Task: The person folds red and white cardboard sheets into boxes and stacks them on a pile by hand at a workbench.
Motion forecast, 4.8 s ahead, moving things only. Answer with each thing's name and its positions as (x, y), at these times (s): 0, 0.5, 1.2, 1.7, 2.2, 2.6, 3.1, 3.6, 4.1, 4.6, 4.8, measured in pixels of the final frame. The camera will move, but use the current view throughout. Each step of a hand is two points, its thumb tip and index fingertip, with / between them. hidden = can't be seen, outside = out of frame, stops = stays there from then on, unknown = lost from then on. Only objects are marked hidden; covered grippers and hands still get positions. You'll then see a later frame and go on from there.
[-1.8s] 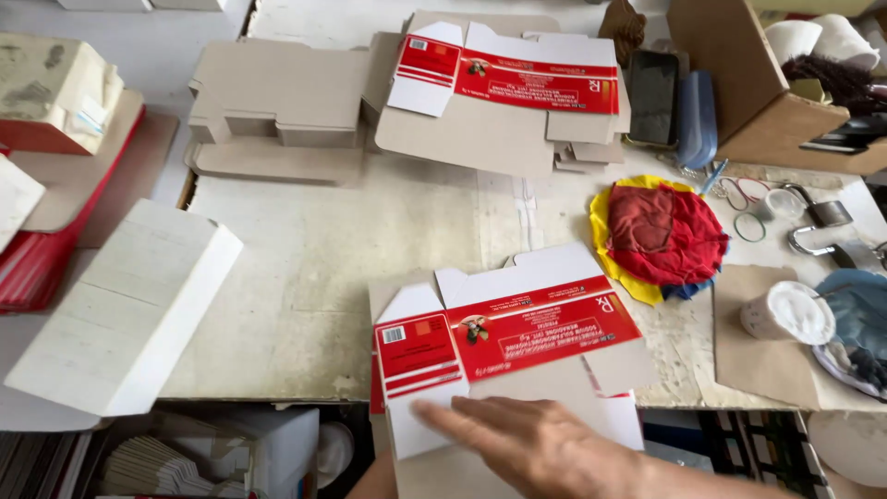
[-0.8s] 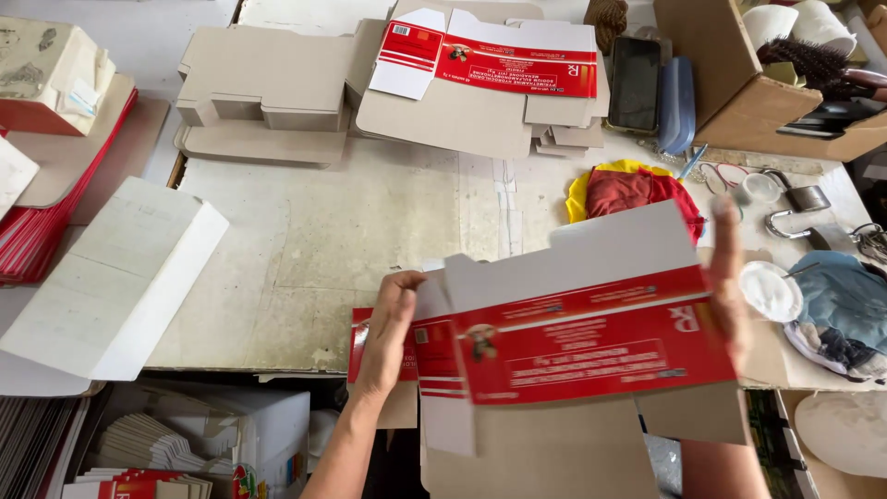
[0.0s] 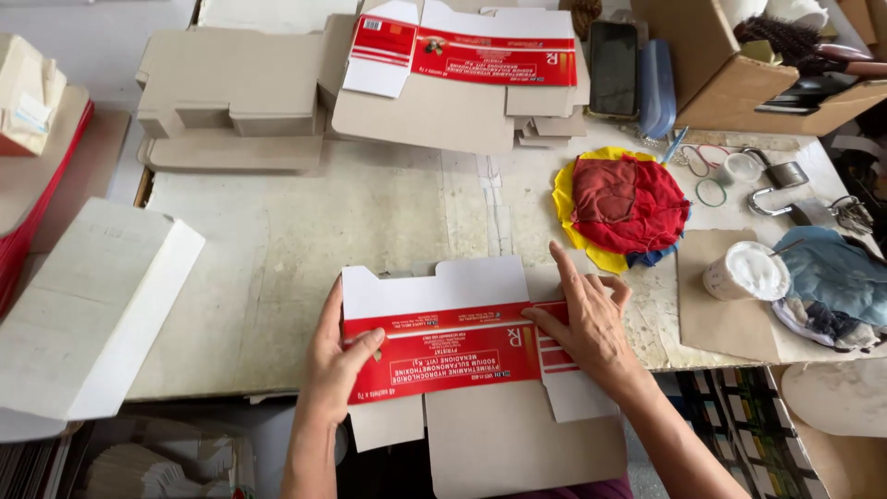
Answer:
red and white carton: (474, 367) (492, 361) (486, 362) (490, 365) (513, 369) (505, 366) (513, 383) (537, 390) (541, 390) (476, 356) (481, 346)
left hand: (380, 329)/(345, 273) (462, 372)/(391, 300) (448, 372)/(399, 299) (459, 372)/(403, 298) (464, 366)/(407, 333) (470, 367)/(412, 321) (492, 290)/(498, 261) (533, 357)/(513, 361) (533, 342)/(513, 338) (445, 296)/(441, 250) (470, 291)/(434, 254)
right hand: (528, 313)/(563, 245) (562, 308)/(619, 231) (734, 283)/(726, 247) (640, 289)/(611, 263) (449, 307)/(406, 284) (569, 297)/(571, 263) (578, 333)/(608, 240) (503, 317)/(462, 222) (582, 286)/(572, 206) (534, 279)/(518, 224) (479, 212)/(480, 140)

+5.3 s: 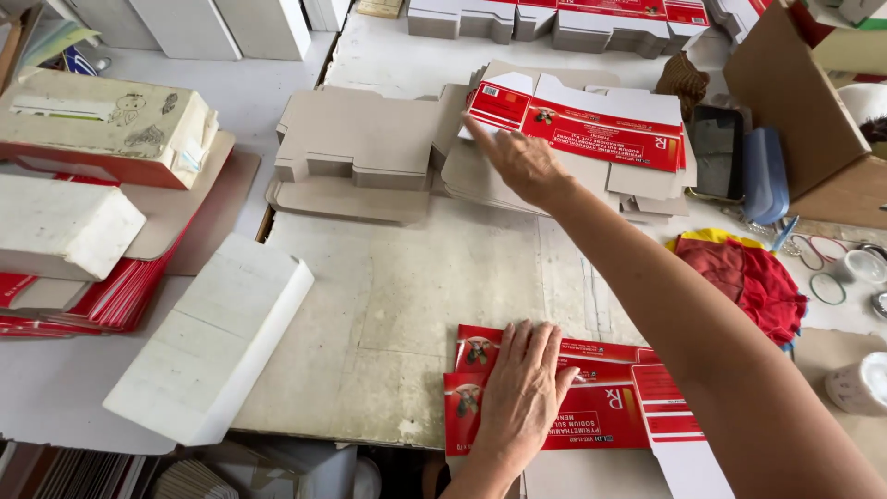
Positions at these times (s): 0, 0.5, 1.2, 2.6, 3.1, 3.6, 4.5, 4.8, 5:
red and white carton: (589, 423) (542, 413) (480, 401) stops
red and white carton: (571, 144) (560, 380) (584, 414) (577, 429) (570, 432) (596, 425) (591, 438) (598, 443) (605, 439)
left hand: (578, 368)/(552, 325) (621, 376)/(606, 313) (536, 377)/(524, 339) (448, 343)/(477, 343) (474, 383)/(436, 324) (556, 437)/(494, 353) (544, 452)/(501, 359) (555, 457)/(504, 361) (558, 448)/(501, 386)
right hand: (502, 151)/(470, 126) (615, 391)/(615, 317) (726, 351)/(797, 277) (681, 345)/(743, 284) (635, 387)/(694, 316) (680, 378)/(736, 295) (765, 388)/(735, 362) (780, 392)/(762, 374) (744, 360)/(731, 333)

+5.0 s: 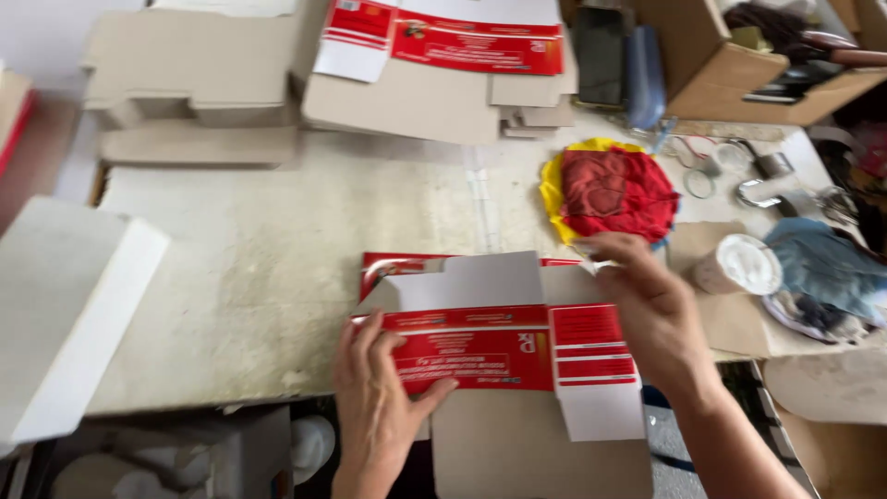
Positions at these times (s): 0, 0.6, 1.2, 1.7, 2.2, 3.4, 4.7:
red and white carton: (499, 367) (450, 381) (464, 380) (510, 366) (544, 357) (440, 350) (352, 356)
red and white carton: (437, 62) (437, 62) (437, 62) (437, 62) (437, 62) (447, 60) (625, 363)
left hand: (452, 384)/(388, 334) (464, 380)/(408, 347) (483, 303)/(498, 234) (524, 390)/(497, 374) (562, 375)/(528, 369) (503, 351)/(477, 279) (464, 321)/(456, 274)
right hand: (609, 275)/(595, 250) (496, 310)/(451, 286) (614, 311)/(691, 253) (579, 379)/(570, 264) (579, 316)/(516, 314) (391, 77)/(343, 26) (765, 270)/(767, 238)

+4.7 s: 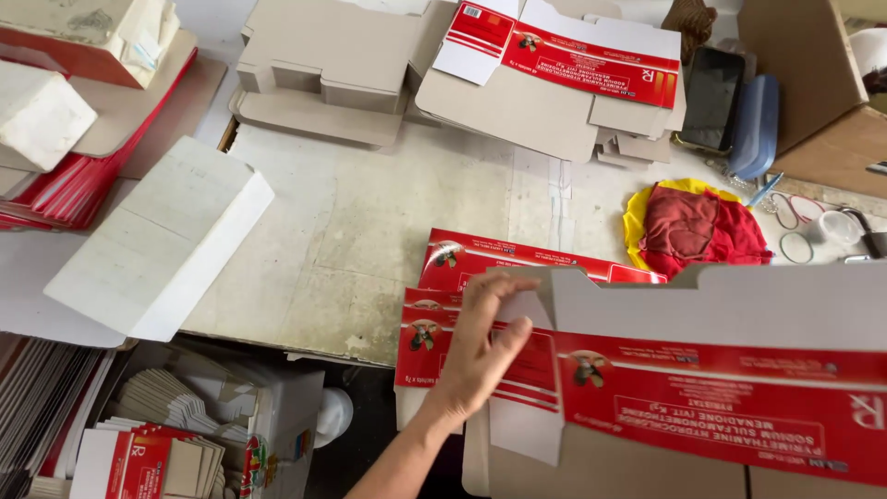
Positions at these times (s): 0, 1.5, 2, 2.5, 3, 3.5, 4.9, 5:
red and white carton: (679, 409) (549, 372) (565, 365) (561, 364) (571, 353) (579, 378) (643, 419) (641, 411)
left hand: (527, 326)/(522, 280) (476, 376)/(449, 290) (488, 371)/(453, 291) (493, 376)/(452, 298) (512, 371)/(464, 321) (573, 289)/(616, 217) (645, 397)/(615, 385) (646, 397)/(616, 386)
right hand: (861, 344)/(868, 310) (729, 337)/(768, 284) (717, 326)/(714, 296) (722, 320)/(706, 310) (519, 314)/(476, 283) (696, 335)/(806, 292) (615, 344)/(576, 240) (634, 354)/(597, 246)

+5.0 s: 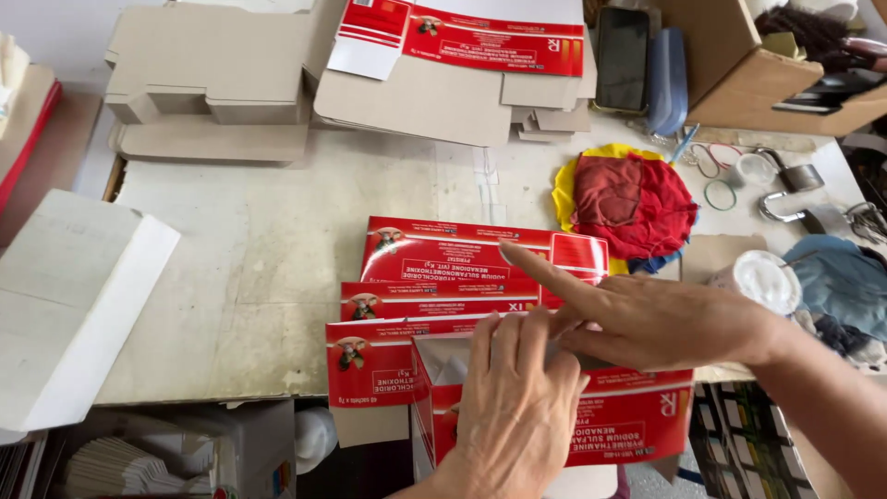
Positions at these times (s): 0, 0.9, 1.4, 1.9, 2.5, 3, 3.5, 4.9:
red and white carton: (568, 416) (479, 366) (462, 359) (338, 365) stops
red and white carton: (455, 64) (455, 64) (451, 60) (472, 327) (584, 356) (501, 367) (478, 370) (491, 358)
left hand: (585, 386)/(556, 379) (493, 342)/(474, 276) (488, 346)/(465, 279) (410, 324)/(446, 314) (413, 303)/(394, 252) (359, 327)/(396, 277) (370, 349)/(367, 301) (450, 374)/(382, 310)
right hand: (572, 340)/(521, 237) (485, 195)/(488, 112) (375, 75)/(315, 28) (509, 361)/(480, 309) (755, 292)/(822, 209) (604, 304)/(660, 211) (545, 319)/(608, 251) (641, 290)/(613, 269)

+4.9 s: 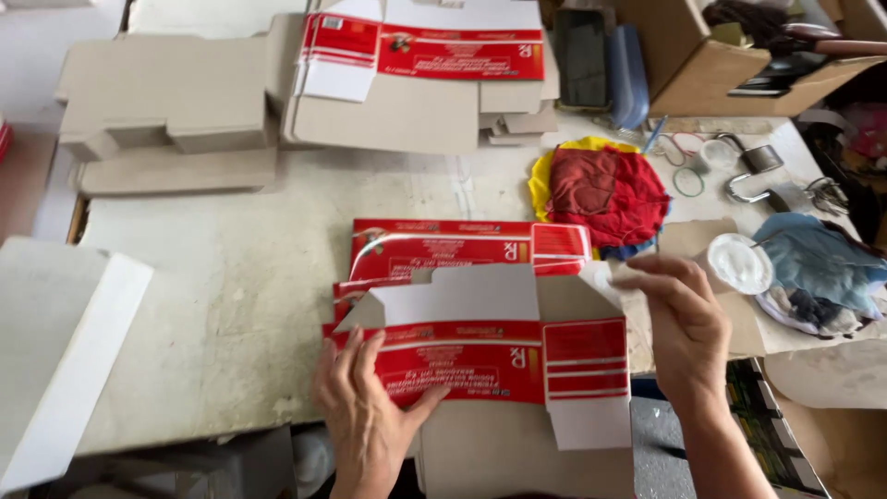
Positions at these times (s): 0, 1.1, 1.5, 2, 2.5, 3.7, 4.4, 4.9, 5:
red and white carton: (485, 377) (489, 425) (512, 432) (523, 428) (461, 377) (321, 385) stops
red and white carton: (419, 75) (419, 75) (419, 75) (419, 75) (419, 75) (456, 347) (586, 371) (535, 391) (542, 389)
left hand: (445, 395)/(371, 336) (487, 330)/(488, 256) (523, 439)/(499, 421) (527, 409)/(501, 404) (454, 343)/(437, 292) (432, 319)/(406, 285) (408, 324)/(404, 282) (396, 313)/(403, 312) (398, 307)/(408, 313)
right hand: (627, 296)/(599, 279) (594, 361)/(709, 284) (546, 395)/(506, 278) (547, 353)/(507, 260) (518, 272)/(517, 211) (559, 278)/(589, 201) (744, 300)/(808, 195) (639, 313)/(658, 217) (644, 309)/(673, 229)

